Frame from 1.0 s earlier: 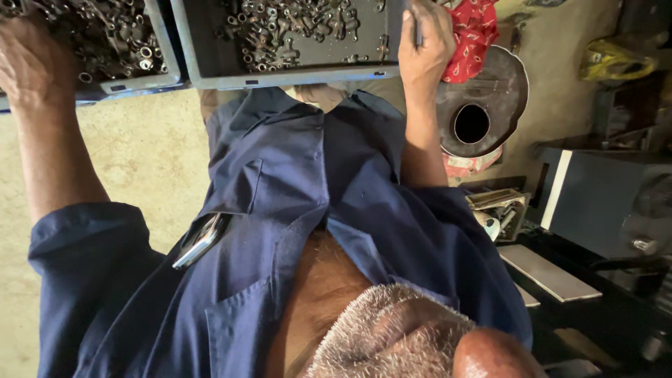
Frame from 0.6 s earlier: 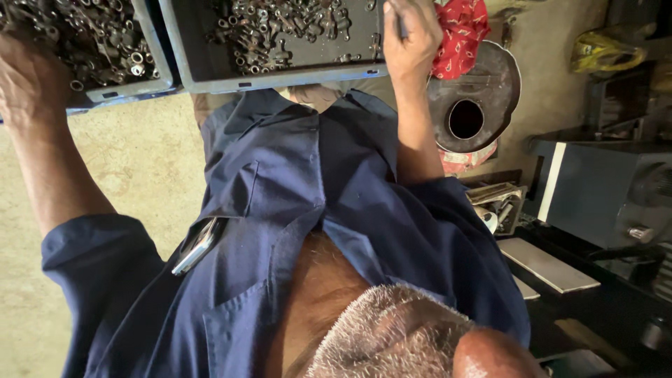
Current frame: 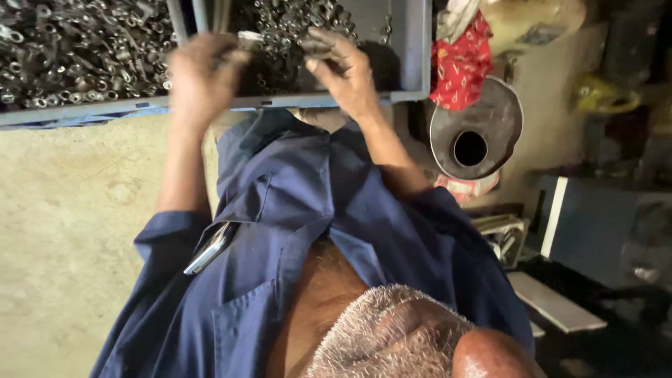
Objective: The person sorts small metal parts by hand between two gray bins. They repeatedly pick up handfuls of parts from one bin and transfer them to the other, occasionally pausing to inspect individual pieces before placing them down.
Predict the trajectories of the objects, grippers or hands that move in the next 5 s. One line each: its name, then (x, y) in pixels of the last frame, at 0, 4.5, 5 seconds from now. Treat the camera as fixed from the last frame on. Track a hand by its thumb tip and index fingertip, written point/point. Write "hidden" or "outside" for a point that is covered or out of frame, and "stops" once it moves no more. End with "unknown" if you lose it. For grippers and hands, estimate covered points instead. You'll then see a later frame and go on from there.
left hand: (243, 56)/(233, 43) (96, 57)/(104, 34) (98, 55)/(101, 36)

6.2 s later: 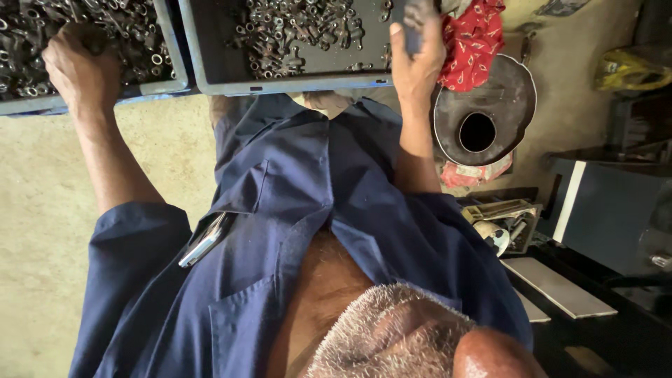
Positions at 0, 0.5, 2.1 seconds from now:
left hand: (101, 50)/(95, 35) (96, 45)/(86, 26) (230, 31)/outside
right hand: (402, 26)/(420, 5) (362, 33)/(365, 16) (415, 17)/(426, 1)

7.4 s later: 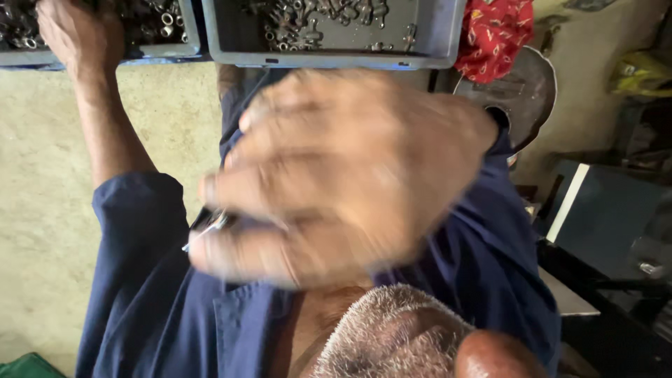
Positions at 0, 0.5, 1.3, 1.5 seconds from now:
thin metal hand tool: hidden hidden (257, 25) (269, 37)
small metal rocker arm: hidden hidden (303, 18) (310, 31)
left hand: outside/(91, 1) outside (292, 14)/(295, 20) (302, 28)/(302, 29)
right hand: (293, 223)/(257, 216) outside (304, 37)/(304, 5) (308, 45)/(308, 20)

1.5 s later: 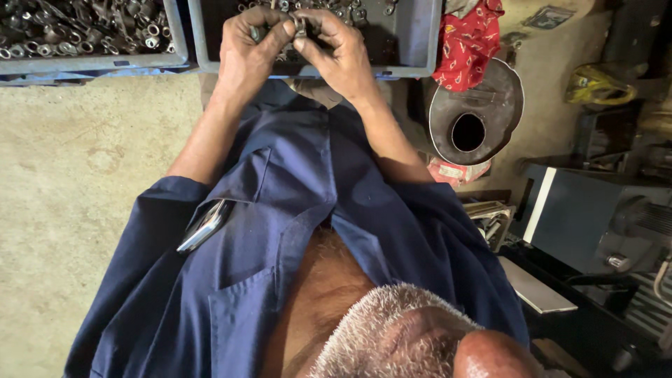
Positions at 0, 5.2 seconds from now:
left hand: (291, 23)/(291, 25) outside
right hand: (297, 41)/(297, 16) outside

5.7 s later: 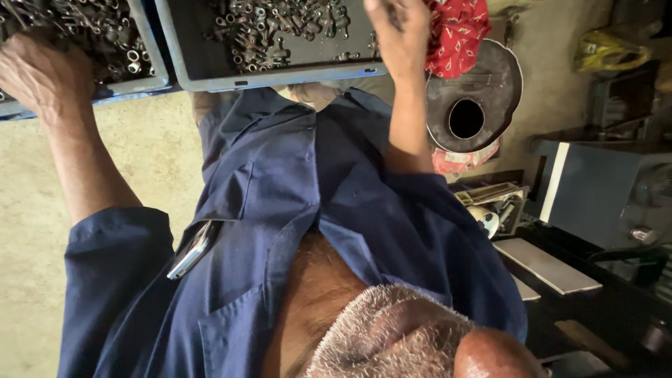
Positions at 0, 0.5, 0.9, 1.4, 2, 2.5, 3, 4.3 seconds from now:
thin metal hand tool: hidden hidden hidden (189, 40) (233, 43) (227, 31) hidden hidden
small metal rocker arm: hidden hidden hidden (247, 59) (280, 34) (359, 14) (399, 6) outside
left hand: (58, 50)/(53, 39) (55, 64)/(45, 39) (35, 50)/(40, 36) (219, 35)/(216, 30) (260, 34)/(265, 40) (236, 42)/(231, 28) unknown
right hand: outside (465, 35)/(483, 27) (486, 48)/(495, 40) (277, 64)/(272, 23) (283, 45)/(284, 22) (366, 13)/outside outside outside

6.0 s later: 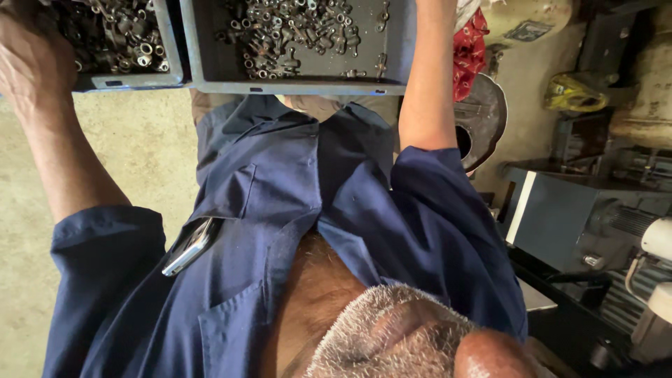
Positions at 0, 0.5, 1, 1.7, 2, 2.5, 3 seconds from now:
thin metal hand tool: hidden hidden hidden hidden hidden (289, 18) (179, 7)
small metal rocker arm: hidden hidden hidden hidden hidden (307, 20) (341, 23)

